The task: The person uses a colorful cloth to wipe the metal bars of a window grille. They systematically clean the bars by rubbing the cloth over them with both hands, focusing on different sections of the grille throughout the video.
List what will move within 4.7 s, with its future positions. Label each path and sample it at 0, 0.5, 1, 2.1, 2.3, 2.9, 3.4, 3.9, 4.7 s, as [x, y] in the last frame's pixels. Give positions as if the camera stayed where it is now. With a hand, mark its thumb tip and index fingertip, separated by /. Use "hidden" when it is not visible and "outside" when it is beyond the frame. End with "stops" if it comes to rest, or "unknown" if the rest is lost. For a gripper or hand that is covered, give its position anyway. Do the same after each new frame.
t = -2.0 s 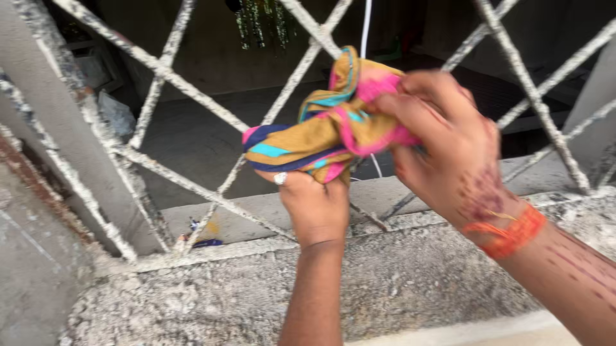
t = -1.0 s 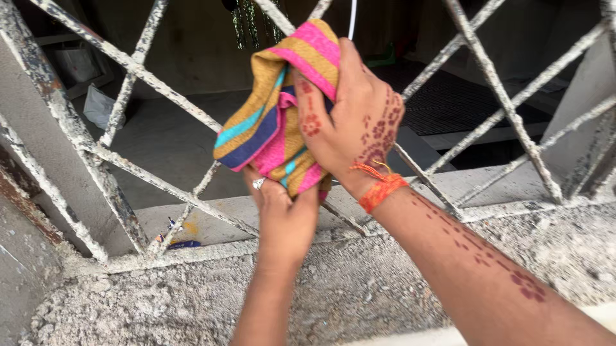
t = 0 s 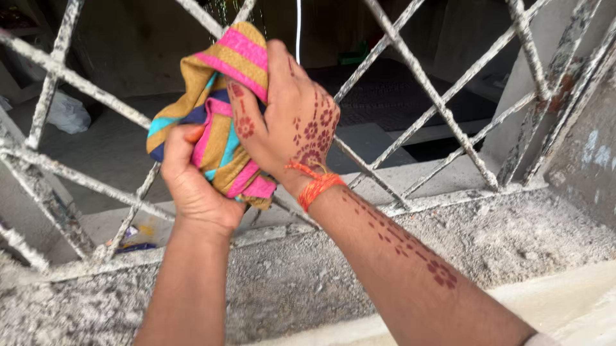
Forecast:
colorful striped cloth: [214, 115] [221, 129] [173, 69] [212, 139] [227, 85] [230, 80] [208, 135] [244, 100] [202, 51]
left hand: [195, 120]/[220, 100] [251, 177]/[233, 164] [169, 74]/[109, 53] [245, 89]/[223, 99] [252, 85]/[209, 95] [224, 87]/[201, 81] [263, 111]/[242, 114] [271, 108]/[235, 98] [239, 100]/[206, 96]
right hand: [232, 80]/[264, 62] [228, 90]/[262, 59] [234, 80]/[268, 48] [249, 73]/[273, 40] [248, 80]/[276, 42] [249, 89]/[274, 53] [256, 72]/[274, 50] [277, 117]/[289, 57] outside

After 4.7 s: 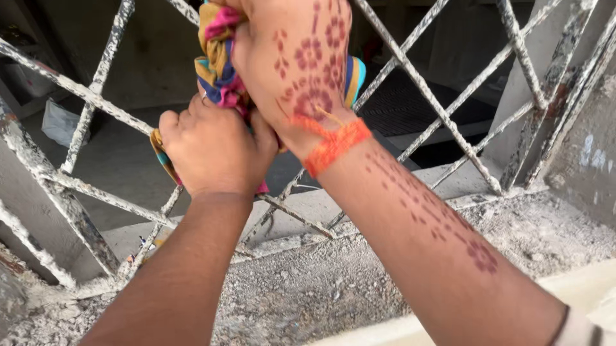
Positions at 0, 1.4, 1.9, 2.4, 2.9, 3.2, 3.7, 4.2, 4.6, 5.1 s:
colorful striped cloth: [226, 72] [254, 111] [248, 125] [205, 126] [234, 78] [199, 155] [222, 75] [223, 79] [228, 77] [229, 71]
left hand: [257, 114]/[227, 111] [274, 121]/[215, 95] [207, 136]/[211, 106] [195, 211]/[138, 173] [238, 175]/[210, 156] [220, 196]/[211, 186] [212, 174]/[193, 180] [244, 169]/[189, 162] [222, 183]/[217, 165] [214, 185]/[214, 189]
right hand: [236, 22]/outside [307, 130]/[294, 110] [295, 95]/[285, 80] [161, 168]/[130, 108] [152, 124]/[165, 106] [155, 117]/[171, 107] [163, 119]/[174, 105] [160, 129]/[178, 116] [151, 116]/[174, 113] [152, 116]/[172, 109]

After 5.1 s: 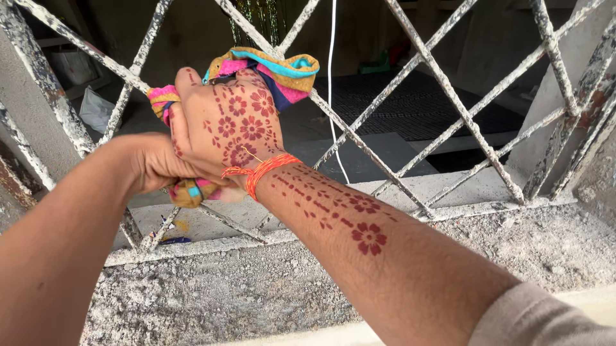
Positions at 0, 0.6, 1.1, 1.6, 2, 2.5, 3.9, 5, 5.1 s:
colorful striped cloth: [250, 69] [233, 71] [220, 91] [264, 79] [214, 141] [218, 101] [144, 182] [179, 173] [179, 172]
left hand: [229, 180]/[229, 183] [231, 177]/[216, 166] [239, 191]/[207, 171] [230, 190]/[218, 196] [231, 190]/[217, 191] [223, 188]/[218, 176] [153, 217]/[110, 170] [209, 226]/[182, 213] [203, 233]/[174, 218]
right hand: [175, 110]/[193, 104] [172, 113]/[188, 97] [173, 123]/[189, 106] [165, 113]/[197, 112] [160, 110]/[199, 125] [199, 157]/[180, 120] [169, 199]/[146, 161] [148, 213]/[150, 183] [145, 212]/[148, 179]

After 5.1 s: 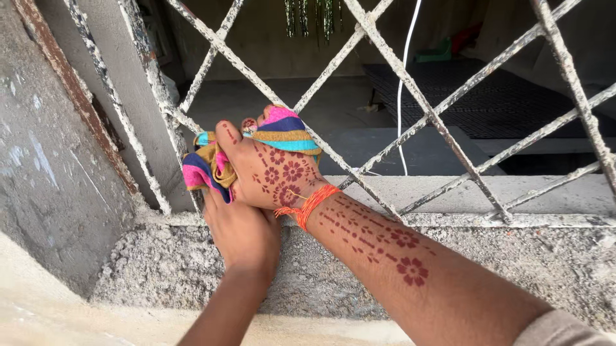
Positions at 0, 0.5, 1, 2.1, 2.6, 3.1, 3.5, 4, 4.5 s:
colorful striped cloth: [255, 142] [257, 146] [251, 148] [261, 143] [242, 178] [236, 159] [245, 149] [215, 144] [232, 156]
left hand: [268, 203]/[244, 186] [265, 188]/[234, 170] [253, 213]/[253, 184] [258, 204]/[261, 187] [199, 154]/[213, 134] [214, 109]/[225, 123] [195, 95]/[222, 129] [242, 144]/[234, 137] [227, 125]/[233, 126]
right hand: [226, 176]/[233, 145] [228, 176]/[236, 145] [230, 174]/[238, 144] [229, 176]/[235, 147] [273, 217]/[268, 187] [258, 163]/[267, 189] [254, 170]/[264, 176] [256, 184]/[269, 170] [252, 187]/[274, 182]

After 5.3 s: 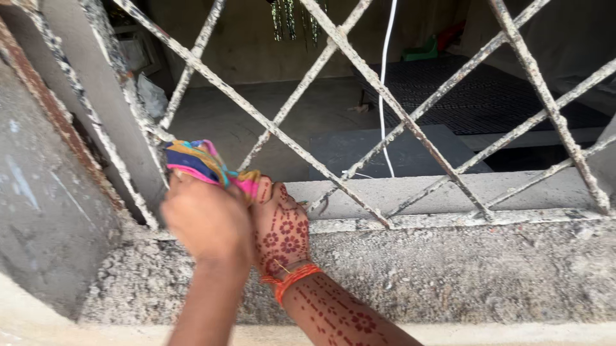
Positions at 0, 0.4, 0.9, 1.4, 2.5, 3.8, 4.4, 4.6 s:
colorful striped cloth: [204, 165] [236, 159] [301, 119] [290, 143] [305, 131] [288, 133] [297, 123] [305, 139]
left hand: [223, 178]/[196, 175] [248, 190]/[222, 174] [301, 109]/[290, 94] [318, 143]/[247, 109] [317, 121]/[274, 124] [303, 103]/[270, 115] [315, 92]/[284, 98] [311, 103]/[285, 99]
right hand: [244, 207]/[261, 192] [260, 202]/[260, 181] [334, 168]/[342, 116] [321, 180]/[340, 154] [321, 181]/[343, 147] [327, 194]/[327, 160] [330, 190]/[326, 149] [364, 198]/[356, 156]

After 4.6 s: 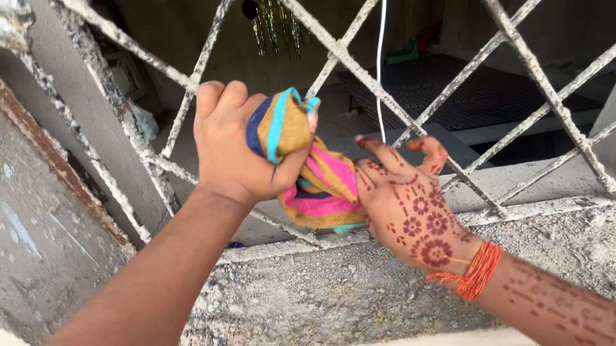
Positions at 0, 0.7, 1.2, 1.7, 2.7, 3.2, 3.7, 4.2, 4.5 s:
colorful striped cloth: [308, 159] [302, 160] [127, 59] [139, 102] [176, 103] [177, 107] [167, 124] [176, 120] [178, 124]
left hand: [311, 124]/[284, 123] [310, 133]/[283, 113] [100, 48]/[52, 36] [159, 127]/[122, 109] [180, 138]/[170, 126] [202, 162]/[196, 122] [200, 155]/[144, 124] [216, 143]/[186, 136] [215, 142]/[184, 130]
right hand: [373, 211]/[361, 169] [359, 215]/[345, 177] [249, 92]/[228, 16] [197, 126]/[191, 60] [189, 125]/[194, 75] [194, 138]/[184, 72] [202, 132]/[174, 82] [190, 127]/[190, 67] [205, 142]/[182, 63]

